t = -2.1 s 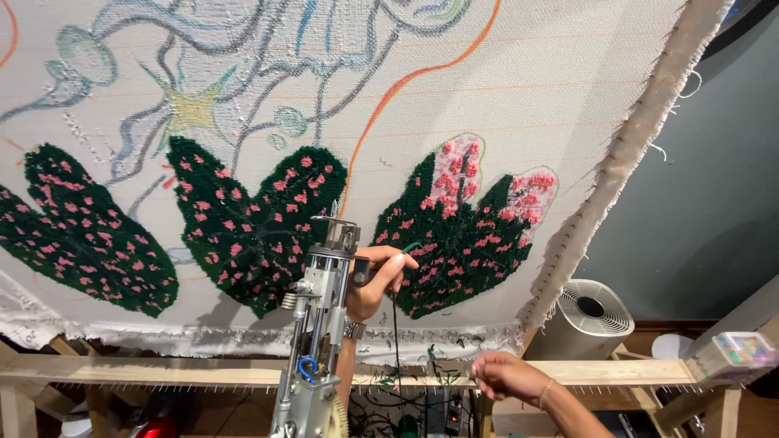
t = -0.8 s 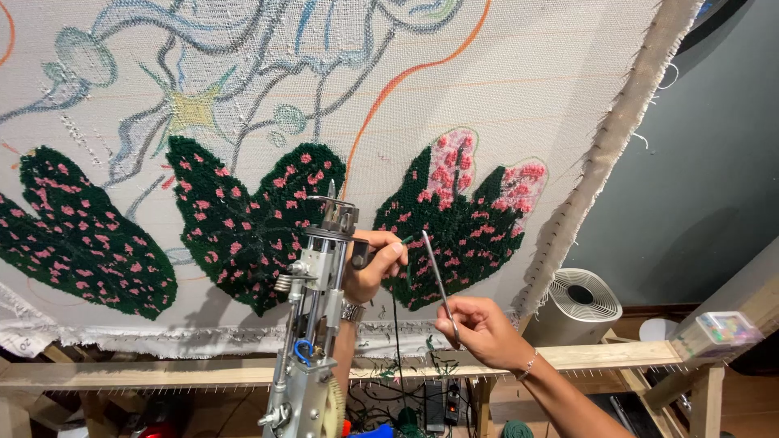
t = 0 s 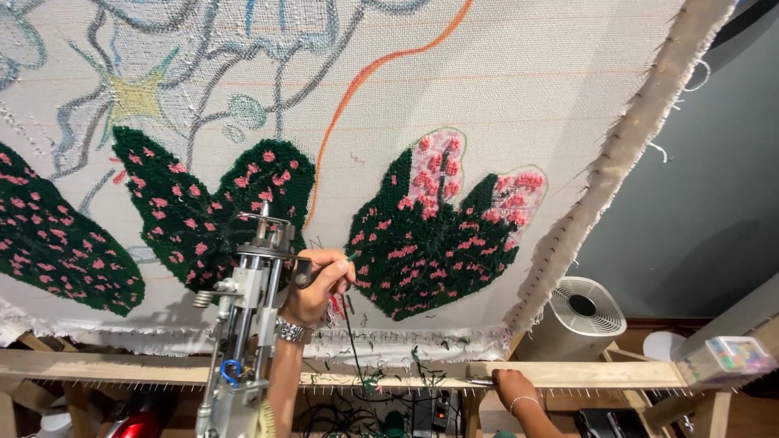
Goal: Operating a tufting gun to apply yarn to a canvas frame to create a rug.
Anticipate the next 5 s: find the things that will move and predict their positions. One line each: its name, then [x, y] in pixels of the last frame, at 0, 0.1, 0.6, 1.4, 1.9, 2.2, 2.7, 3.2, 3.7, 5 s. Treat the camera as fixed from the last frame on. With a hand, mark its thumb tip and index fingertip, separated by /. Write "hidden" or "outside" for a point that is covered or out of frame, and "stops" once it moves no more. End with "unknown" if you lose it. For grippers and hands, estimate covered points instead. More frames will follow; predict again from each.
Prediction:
tufting gun: [246, 341] [242, 340] [242, 339] [220, 367] [225, 369] [277, 356] [299, 343] [305, 354] [319, 359] [286, 405]
green yarn strand: [349, 328] [349, 327] [351, 327] [316, 329] [332, 316] [308, 382] [324, 389] [325, 404] [328, 391] [303, 275]
left hand: [346, 263]/[351, 281] [341, 261]/[348, 278] [339, 259]/[348, 275] [310, 266]/[321, 280] [290, 252]/[305, 253] [244, 225]/[249, 239] [220, 223]/[228, 234] [227, 229]/[235, 235] [244, 239]/[244, 240] [301, 272]/[299, 229]
right hand: [499, 381]/[498, 382] [500, 377]/[498, 378] [501, 379]/[502, 370] [325, 272]/[312, 253] [308, 256]/[298, 242] [261, 309]/[284, 270] [271, 300]/[313, 265] [262, 315]/[313, 272] [285, 329]/[304, 285] [315, 230]/[292, 199]

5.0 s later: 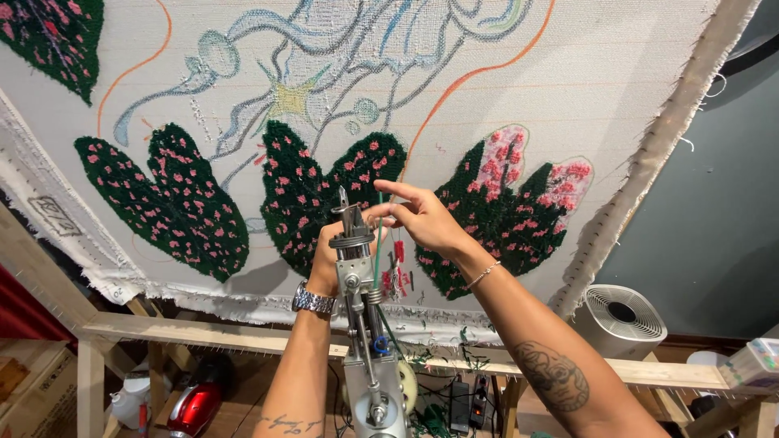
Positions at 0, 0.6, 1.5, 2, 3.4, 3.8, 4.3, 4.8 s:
tufting gun: [368, 335] [360, 337] [393, 345] [394, 341] [401, 329] stops
wire yarn threader with red and white tassel: [397, 270] [395, 259] [368, 220] [365, 199] [322, 236] [327, 238] [332, 237] [335, 237]
green yarn strand: [379, 243] [367, 260] [406, 296] [408, 295] [410, 287] [420, 281] [413, 282] [414, 278]
left hand: [384, 234]/[383, 203] [361, 237]/[374, 226] [391, 255]/[399, 233] [389, 246]/[396, 239] [380, 246]/[383, 225] [370, 243]/[378, 224] [377, 242]/[381, 221] [377, 238]/[383, 217]
right hand: [390, 208]/[374, 184] [389, 209]/[396, 207] [378, 215]/[369, 201] [386, 223]/[370, 197] [433, 247]/[434, 226] [431, 259]/[425, 237] [442, 259]/[430, 239] [442, 264]/[432, 246]

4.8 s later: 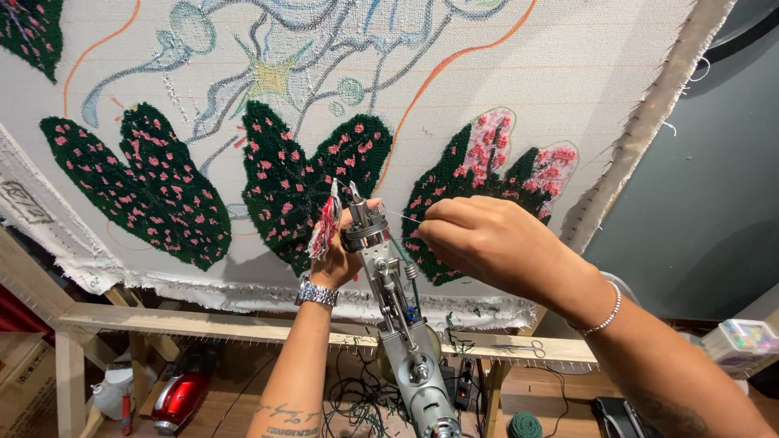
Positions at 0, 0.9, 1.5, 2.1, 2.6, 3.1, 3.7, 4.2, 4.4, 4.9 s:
tufting gun: [397, 316] [406, 323] [411, 326] [413, 341] [361, 337] [316, 331] [328, 332] [333, 332] stops
wire yarn threader with red and white tassel: [327, 223] [332, 229] [334, 221] [405, 211] [464, 243] [502, 263] [465, 321] [472, 311] [465, 309] [488, 300]
green yarn strand: [407, 265] [423, 287] [432, 299] [416, 282] [365, 246] [377, 220] [374, 231] [384, 232] [385, 232] [394, 229]
left hand: [369, 225]/[375, 204] [378, 227]/[383, 209] [392, 246]/[396, 215] [406, 246]/[411, 229] [407, 263]/[411, 250] [379, 242]/[382, 217] [395, 241]/[406, 219] [404, 241]/[409, 237] stops
right hand: [436, 250]/[426, 232] [411, 237]/[413, 225] [413, 247]/[403, 226] [395, 241]/[415, 206] [401, 225]/[395, 226] [475, 242]/[483, 242] [447, 261]/[444, 265] [433, 255]/[426, 257] [437, 245]/[429, 252] [433, 254]/[428, 260]

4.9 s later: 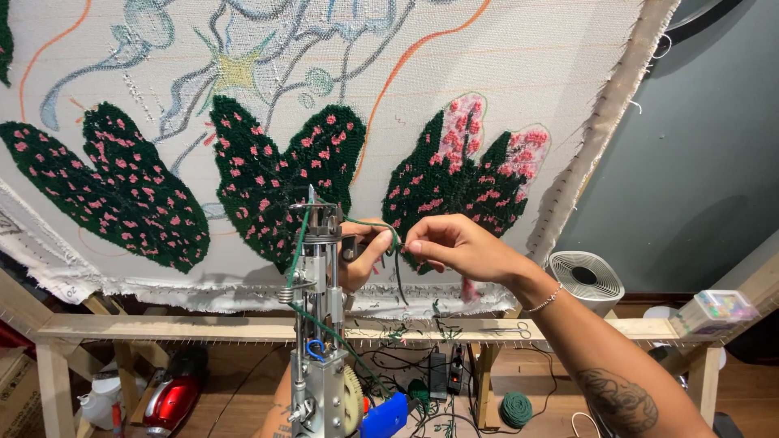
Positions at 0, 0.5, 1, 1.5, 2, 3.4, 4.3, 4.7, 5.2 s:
tufting gun: [319, 335] [321, 337] [329, 346] [302, 354] [314, 344] [437, 269] [469, 273] [477, 276] [489, 273]
wire yarn threader with red and white tassel: [469, 290] [465, 296] [452, 293] [393, 280] [374, 256] hidden [352, 265] stops
green yarn strand: [371, 224] [376, 238] [378, 247] [335, 259] [305, 257] [480, 235] [542, 262] [550, 265] [478, 215]
left hand: [386, 235]/[391, 230] [390, 241]/[395, 248] [388, 252]/[391, 254] [349, 255]/[340, 268] [330, 261]/[316, 264] [362, 233]/[348, 235] [395, 229]/[379, 231] [401, 230]/[387, 233] [415, 240]/[400, 238]
right hand: [412, 247]/[407, 254] [415, 242]/[413, 236] [434, 223]/[428, 219] [392, 200]/[389, 200] [360, 209]/[374, 211] [538, 279]/[540, 279] [627, 338]/[632, 338] [650, 360]/[657, 360] [593, 356]/[591, 352]

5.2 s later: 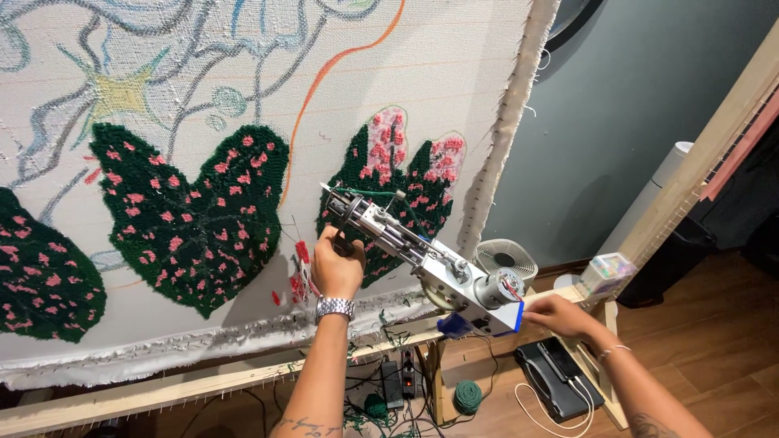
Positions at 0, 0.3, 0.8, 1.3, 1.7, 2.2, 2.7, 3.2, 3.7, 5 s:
tufting gun: [432, 262] [442, 264] [479, 262] [556, 251] [548, 259] [543, 256] [540, 257] [539, 254] [532, 250] [525, 253]
green yarn strand: [411, 213] [408, 212] [397, 200] [479, 176] [483, 190] [480, 196] [479, 194] [476, 194] stops
left hand: [360, 243]/[345, 243] [369, 249]/[359, 251] [404, 256]/[395, 259] [469, 246]/[460, 252] [468, 247]/[465, 263] [463, 252]/[461, 270] [461, 250]/[457, 269] [459, 249]/[456, 268] [453, 244]/[450, 264] [445, 240]/[438, 258]
right hand: [526, 318]/[524, 316] [496, 319]/[486, 297] [512, 317]/[509, 308] [595, 299]/[578, 296] [579, 307]/[574, 308] [570, 303]/[565, 301] [567, 300]/[560, 298] [566, 299]/[558, 296] [555, 291]/[549, 290] [542, 296]/[534, 296]

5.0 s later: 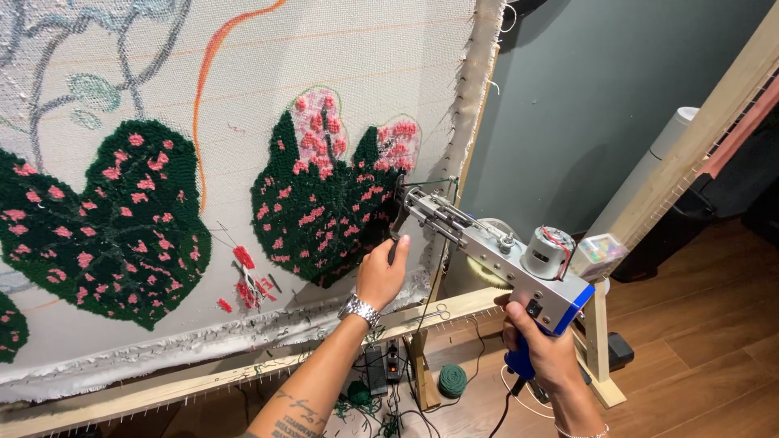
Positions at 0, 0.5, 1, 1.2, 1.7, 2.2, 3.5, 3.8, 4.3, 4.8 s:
tufting gun: [495, 253] [496, 252] [505, 248] [524, 258] [537, 255] [550, 252] [512, 256] [505, 253] stops
green yarn strand: [436, 181] [436, 179] [440, 170] [449, 180] [456, 172] [460, 158] [442, 188] [437, 184] [432, 183] [438, 183]
left hand: [406, 239]/[401, 257] [405, 235]/[394, 257] [410, 232]/[401, 252] [437, 250]/[420, 263] [457, 255]/[465, 250] [462, 251]/[468, 255] [449, 277]/[433, 277] [449, 261]/[448, 257] [446, 248]/[444, 244] [445, 250]/[449, 239]
right hand: [512, 305]/[505, 302] [514, 304]/[510, 305] [523, 305]/[522, 302] [548, 315]/[540, 306] [567, 317]/[572, 309] [586, 318]/[577, 297] [543, 309]/[542, 295] [526, 306]/[519, 297] [515, 309]/[518, 305] [527, 305]/[528, 301]

